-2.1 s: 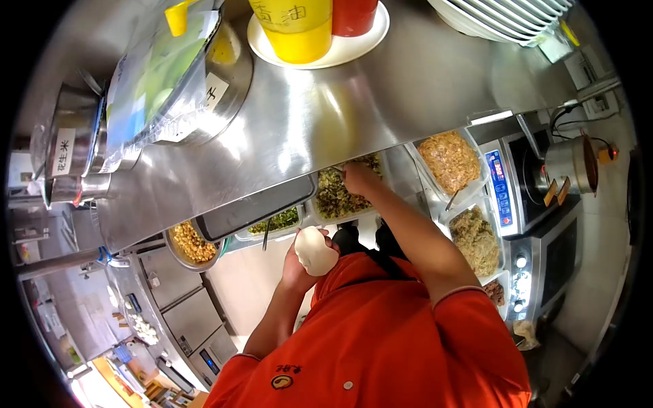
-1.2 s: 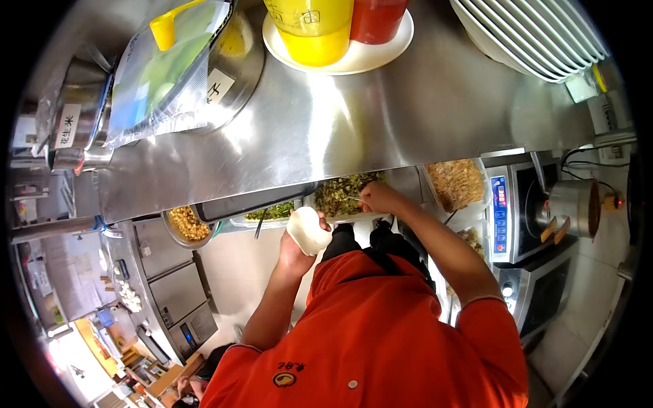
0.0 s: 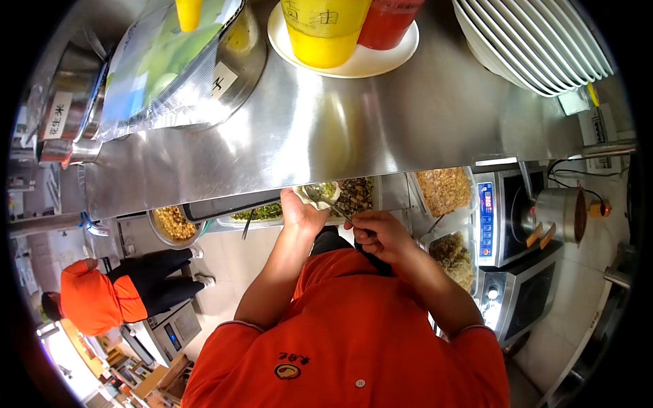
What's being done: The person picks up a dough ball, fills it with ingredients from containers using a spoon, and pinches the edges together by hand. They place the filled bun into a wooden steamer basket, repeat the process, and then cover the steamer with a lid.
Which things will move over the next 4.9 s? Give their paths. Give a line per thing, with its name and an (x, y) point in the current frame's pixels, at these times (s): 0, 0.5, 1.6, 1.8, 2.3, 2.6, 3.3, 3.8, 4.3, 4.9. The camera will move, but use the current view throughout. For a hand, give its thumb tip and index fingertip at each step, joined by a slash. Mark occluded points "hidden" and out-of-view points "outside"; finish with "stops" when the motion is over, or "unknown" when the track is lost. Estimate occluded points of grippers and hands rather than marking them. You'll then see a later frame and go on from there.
dough wrapper / bun with green vegetable filling: (317, 194) (290, 193) (325, 190) (323, 190) (325, 192) (320, 194) (323, 192) (288, 204) (298, 199) (322, 197)
metal spoon for vegetable filling: (331, 206) (358, 193) (347, 196) (343, 202) (342, 206) (338, 207) (340, 203) (345, 183) (348, 199) (345, 215)
left hand: (298, 168)/(316, 158) (271, 177)/(286, 162) (311, 169)/(323, 155) (306, 165)/(321, 154) (308, 163)/(324, 154) (301, 163)/(319, 151) (302, 164)/(322, 155) (271, 194)/(287, 179) (280, 187)/(296, 173) (307, 174)/(324, 167)
right hand: (356, 217)/(349, 226) (369, 196)/(361, 194) (369, 208)/(364, 196) (366, 219)/(361, 212) (361, 216)/(352, 221) (365, 216)/(356, 224) (366, 213)/(357, 220) (358, 197)/(360, 201) (372, 212)/(367, 215) (369, 225)/(360, 233)

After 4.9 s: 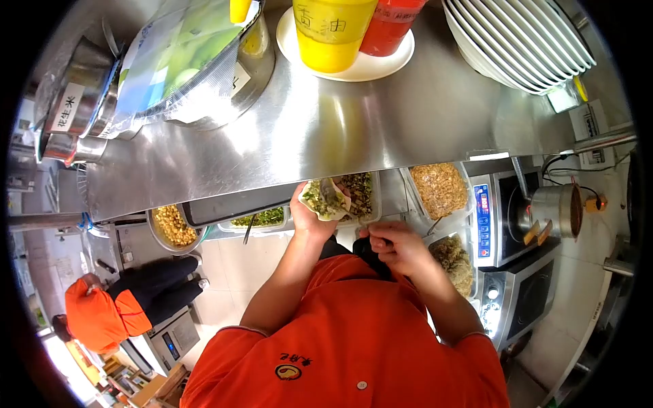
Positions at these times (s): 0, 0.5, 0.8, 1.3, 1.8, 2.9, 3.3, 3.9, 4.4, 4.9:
dough wrapper / bun with green vegetable filling: (324, 199) (326, 199) (325, 199) (290, 208) (305, 203) (322, 230) (326, 240) (327, 246) (320, 245) (317, 237)
left hand: (309, 176)/(326, 169) (308, 175)/(325, 167) (308, 177)/(325, 167) (273, 198)/(287, 185) (286, 192)/(301, 180) (311, 206)/(325, 206) (321, 211)/(334, 214) (324, 216)/(337, 221) (319, 219)/(335, 223) (314, 212)/(328, 220)
right hand: (370, 224)/(362, 233) (364, 221)/(358, 229) (371, 221)/(363, 227) (357, 199)/(361, 200) (370, 214)/(367, 214) (344, 220)/(346, 214) (341, 229)/(342, 223) (341, 236)/(341, 229) (338, 239)/(341, 236) (335, 236)/(334, 227)

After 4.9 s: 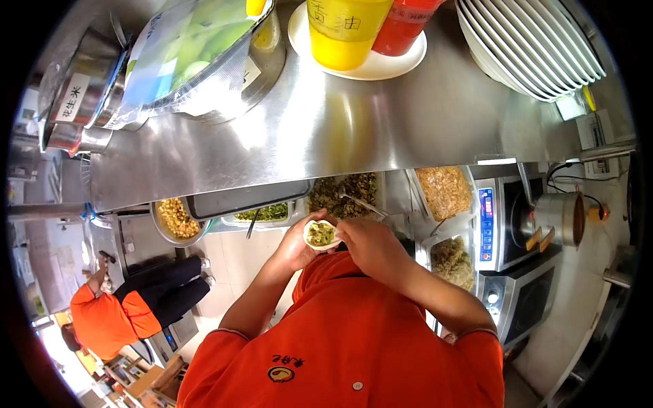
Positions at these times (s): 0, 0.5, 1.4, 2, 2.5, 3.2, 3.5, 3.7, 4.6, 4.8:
dough wrapper / bun with green vegetable filling: (321, 235) (322, 230) (317, 241) (318, 246) (317, 249) (326, 244) (329, 246) (333, 245) (400, 271) (345, 355)
left hand: (319, 209)/(333, 218) (314, 206)/(331, 207) (302, 206)/(321, 216) (301, 209)/(323, 222) (301, 215)/(326, 227) (310, 208)/(331, 220) (320, 210)/(335, 226) (327, 212)/(342, 228) (411, 227)/(429, 266) (433, 307)/(431, 336)
right hand: (340, 234)/(340, 226) (337, 228)/(338, 226) (334, 237)/(335, 234) (331, 241)/(333, 239) (333, 246)/(334, 242) (341, 241)/(341, 235) (343, 245)/(344, 240) (350, 251)/(351, 243) (404, 300)/(439, 282) (392, 349)/(420, 342)

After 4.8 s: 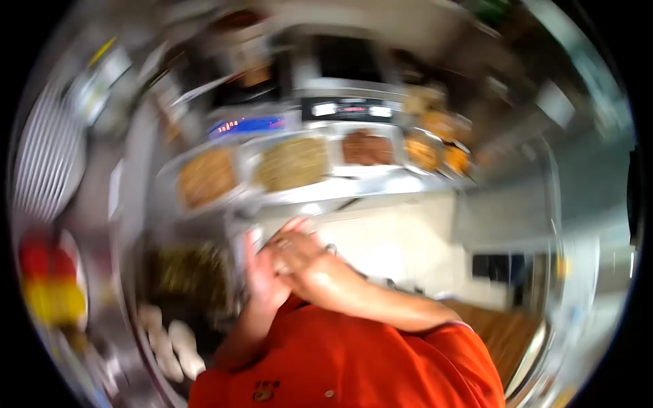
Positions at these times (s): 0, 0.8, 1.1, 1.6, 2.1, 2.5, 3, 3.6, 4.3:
dough wrapper / bun with green vegetable filling: (316, 312) (525, 361) (522, 367) (519, 368) (519, 368) (519, 368) (520, 366) hidden hidden
left hand: (244, 231)/(296, 219) (421, 229)/(425, 243) (414, 225)/(417, 239) (421, 227)/(423, 241) (422, 232)/(425, 245) (418, 230)/(421, 243) (395, 221)/(401, 235) (219, 269)/(229, 272) (154, 302)/(151, 310)
right hand: (293, 274)/(279, 246) (527, 358)/(531, 360) (523, 364)/(529, 365) (541, 331)/(548, 326) (546, 333)/(548, 334) (534, 339)/(539, 337) (516, 366)/(521, 365) (388, 264)/(385, 254) (247, 283)/(239, 275)

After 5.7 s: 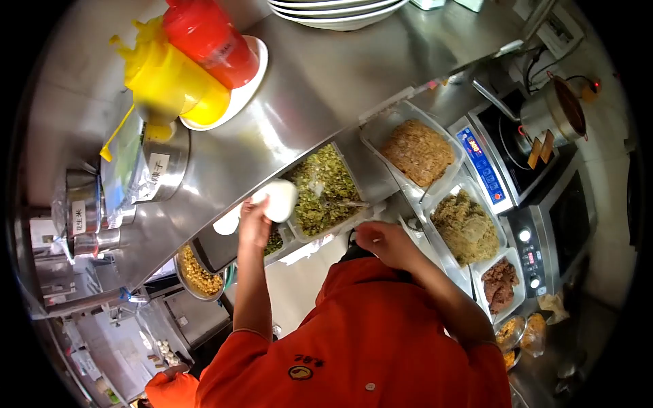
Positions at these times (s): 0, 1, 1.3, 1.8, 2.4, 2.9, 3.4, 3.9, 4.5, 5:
dough wrapper / bun with minced meat filling: (276, 200) (391, 223) (387, 225) (377, 196) (381, 194) (387, 198) (404, 198) (411, 197) stops
metal spoon for meat filling: hidden (444, 178) (444, 178) (444, 178) (450, 170) (469, 158) (462, 161) (454, 165) (451, 155) (458, 169)
left hand: (263, 197)/(261, 188) (380, 204)/(404, 195) (361, 190)/(391, 189) (368, 177)/(388, 177) (371, 174)/(387, 172) (383, 177)/(396, 179) (400, 180)/(410, 181) (410, 180)/(419, 181) stops
right hand: (362, 239)/(360, 230) (404, 222)/(405, 216) (407, 211)/(408, 203) (402, 208)/(401, 201) (452, 183)/(453, 179) (474, 167)/(475, 170) (463, 181)/(466, 177) (456, 193)/(455, 194) (451, 188)/(456, 174) (458, 191)/(459, 182)

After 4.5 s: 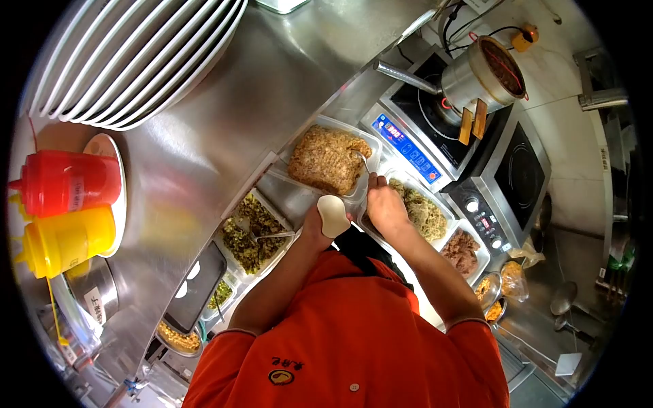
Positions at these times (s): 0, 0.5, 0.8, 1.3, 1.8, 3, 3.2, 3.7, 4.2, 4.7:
dough wrapper / bun with minced meat filling: (333, 215) (334, 216) (334, 215) (333, 211) (320, 193) (312, 209) (322, 205) (320, 203) (312, 211) (310, 230)
metal spoon for meat filling: (365, 163) (375, 180) (376, 161) (360, 190) (342, 204) (332, 251) (339, 231) (342, 237) (359, 218) (368, 156)
left hand: (325, 196)/(336, 196) (327, 198)/(338, 197) (326, 197)/(338, 198) (327, 194)/(340, 195) (307, 176)/(326, 168) (294, 183)/(314, 180) (305, 187)/(323, 182) (317, 197)/(318, 181) (304, 200)/(321, 187) (296, 216)/(312, 208)
right hand: (375, 195)/(377, 176) (382, 199)/(382, 188) (382, 178)/(381, 176) (370, 201)/(369, 196) (369, 223)/(362, 206) (368, 259)/(353, 262) (365, 246)/(352, 247) (371, 245)/(357, 247) (384, 234)/(368, 232) (377, 169)/(377, 162)

